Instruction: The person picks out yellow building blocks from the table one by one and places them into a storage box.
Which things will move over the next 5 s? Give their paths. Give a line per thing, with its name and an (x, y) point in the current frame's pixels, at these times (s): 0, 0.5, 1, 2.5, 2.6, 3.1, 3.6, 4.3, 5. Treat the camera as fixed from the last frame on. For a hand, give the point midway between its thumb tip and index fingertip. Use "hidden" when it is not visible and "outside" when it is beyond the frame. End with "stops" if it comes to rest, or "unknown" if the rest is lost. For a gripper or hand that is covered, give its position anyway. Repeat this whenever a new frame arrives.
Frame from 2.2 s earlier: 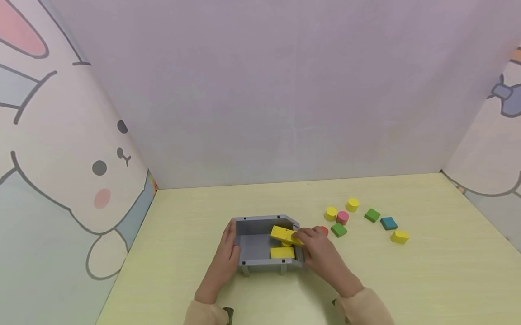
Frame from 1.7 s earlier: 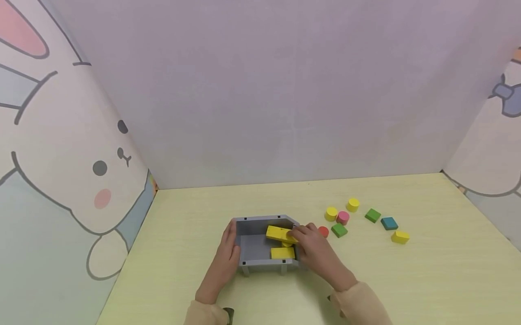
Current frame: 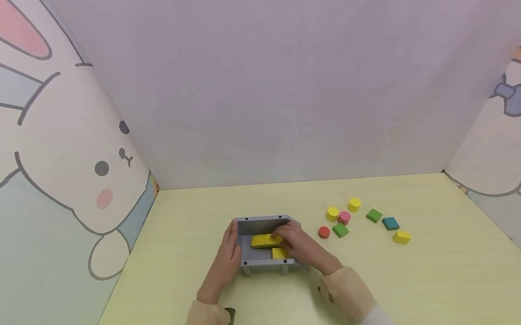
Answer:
right hand: (281, 240) (280, 241) (280, 241) (299, 230) (300, 229) (311, 225) (317, 223) (324, 218) (329, 214)

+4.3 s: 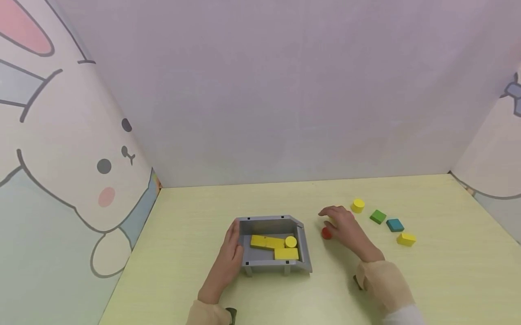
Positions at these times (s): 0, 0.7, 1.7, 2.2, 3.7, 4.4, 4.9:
yellow cylinder block: (334, 219) (334, 219) (336, 213) (336, 213) (330, 216) (326, 221) (321, 226)
right hand: (327, 219) (332, 215) (336, 213) (337, 214) (333, 217) (328, 221) (325, 224)

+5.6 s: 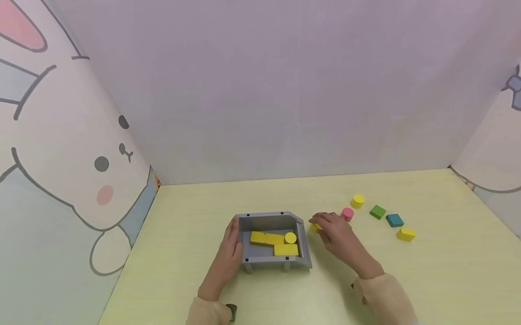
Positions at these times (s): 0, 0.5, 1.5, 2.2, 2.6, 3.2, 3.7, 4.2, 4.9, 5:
yellow cylinder block: (315, 227) (309, 232) (291, 241) (276, 243) (271, 244) (269, 245) stops
right hand: (319, 226) (313, 231) (296, 238) (281, 242) (275, 244) (272, 243) (270, 246) (269, 248) (272, 241) (273, 239)

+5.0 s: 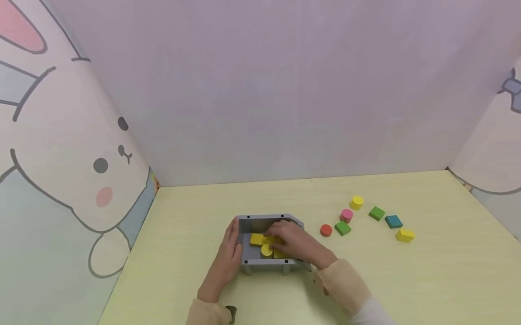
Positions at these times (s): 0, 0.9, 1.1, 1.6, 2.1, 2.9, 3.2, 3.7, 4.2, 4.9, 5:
right hand: (273, 241) (288, 234) (292, 234) (302, 232) (314, 231) (331, 233) (338, 232) (351, 231) (361, 231) (374, 231) (377, 231)

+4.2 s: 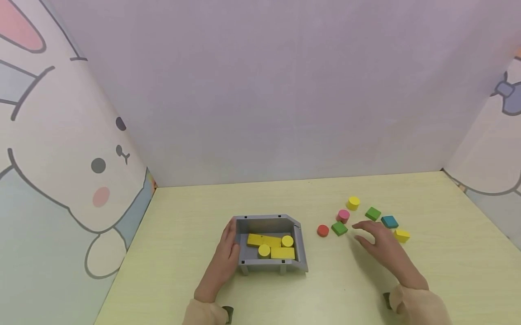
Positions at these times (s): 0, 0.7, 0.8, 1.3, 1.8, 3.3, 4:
right hand: (358, 231) (370, 231) (373, 231) (384, 231) (391, 232) (402, 237) (403, 238)

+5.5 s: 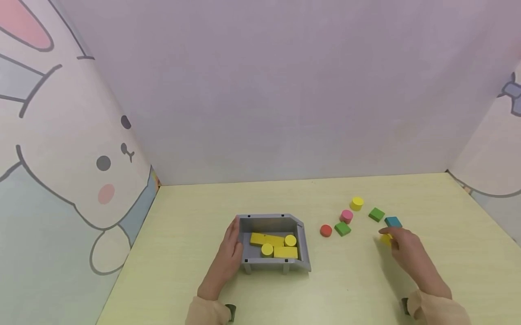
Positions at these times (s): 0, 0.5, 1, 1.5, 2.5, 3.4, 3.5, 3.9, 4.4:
yellow triangular block: (387, 238) (379, 239) (370, 239) (359, 238) (343, 238) (326, 236) (325, 236) (314, 236) (299, 237)
right hand: (389, 236) (381, 236) (372, 237) (362, 236) (346, 235) (331, 233) (329, 233) (319, 233) (306, 236)

